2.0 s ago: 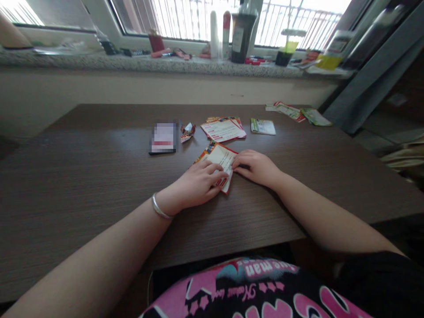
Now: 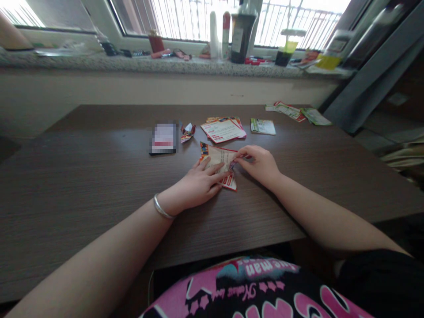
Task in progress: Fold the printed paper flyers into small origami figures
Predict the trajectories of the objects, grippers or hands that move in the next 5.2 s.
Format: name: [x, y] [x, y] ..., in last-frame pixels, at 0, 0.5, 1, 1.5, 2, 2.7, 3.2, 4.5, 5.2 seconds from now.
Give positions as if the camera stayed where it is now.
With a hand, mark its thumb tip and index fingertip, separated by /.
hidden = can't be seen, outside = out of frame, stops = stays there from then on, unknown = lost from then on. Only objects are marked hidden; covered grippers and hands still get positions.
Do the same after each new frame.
left hand: [222, 185]/[231, 175] [223, 184]/[218, 167] [224, 188]/[216, 165] [222, 186]/[224, 147] [225, 188]/[228, 148] [224, 175]/[220, 141] [229, 175]/[224, 164] [225, 172]/[224, 166] [223, 169]/[221, 168]
right hand: [236, 159]/[236, 159] [236, 159]/[237, 156] [240, 156]/[240, 152] [237, 161]/[237, 155] [236, 159]/[240, 156] [232, 167]/[230, 164] stops

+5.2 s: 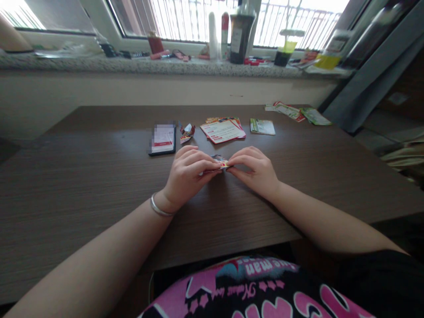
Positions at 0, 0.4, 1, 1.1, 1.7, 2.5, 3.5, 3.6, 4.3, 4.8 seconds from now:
left hand: [221, 171]/[219, 169] [222, 172]/[221, 170] [221, 170]/[221, 168] [221, 169]/[221, 167] [224, 171]/[222, 169] [221, 170]/[217, 171] [222, 173]/[219, 176] [223, 173]/[219, 176] [214, 169]/[217, 168] [209, 167]/[215, 168]
right hand: [228, 170]/[227, 167] [229, 168]/[228, 169] [230, 168]/[229, 166] [231, 167]/[229, 166] [230, 169]/[227, 169] [230, 169]/[227, 169] [227, 170]/[227, 172] [228, 170]/[227, 171] [231, 167]/[231, 169] [231, 167]/[227, 157]

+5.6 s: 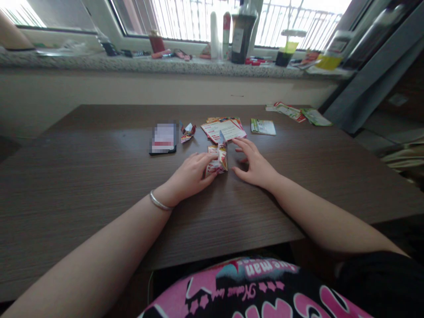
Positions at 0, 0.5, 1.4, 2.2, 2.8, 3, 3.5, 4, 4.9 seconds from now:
left hand: [217, 173]/[219, 163] [221, 176]/[224, 174] [213, 174]/[222, 171] [214, 175]/[224, 178] [220, 174]/[222, 172] [221, 176]/[220, 167] [215, 170]/[203, 146] [214, 169]/[206, 146] [215, 172]/[211, 152]
right hand: [234, 170]/[230, 141] [230, 169]/[222, 146] [239, 162]/[235, 144] [236, 160]/[234, 148] [236, 158]/[231, 156] [233, 164]/[229, 157] [235, 172]/[229, 156] [235, 171]/[231, 157] [235, 172]/[230, 159]

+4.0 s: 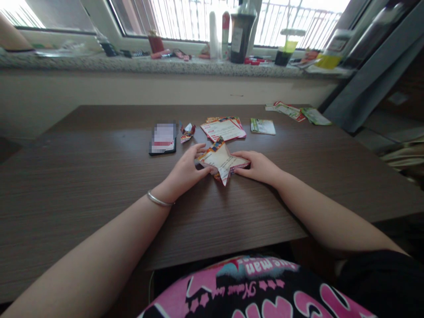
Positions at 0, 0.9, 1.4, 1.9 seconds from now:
left hand: [214, 169]/[206, 146] [214, 171]/[210, 151] [216, 172]/[214, 157] [210, 165]/[210, 159]

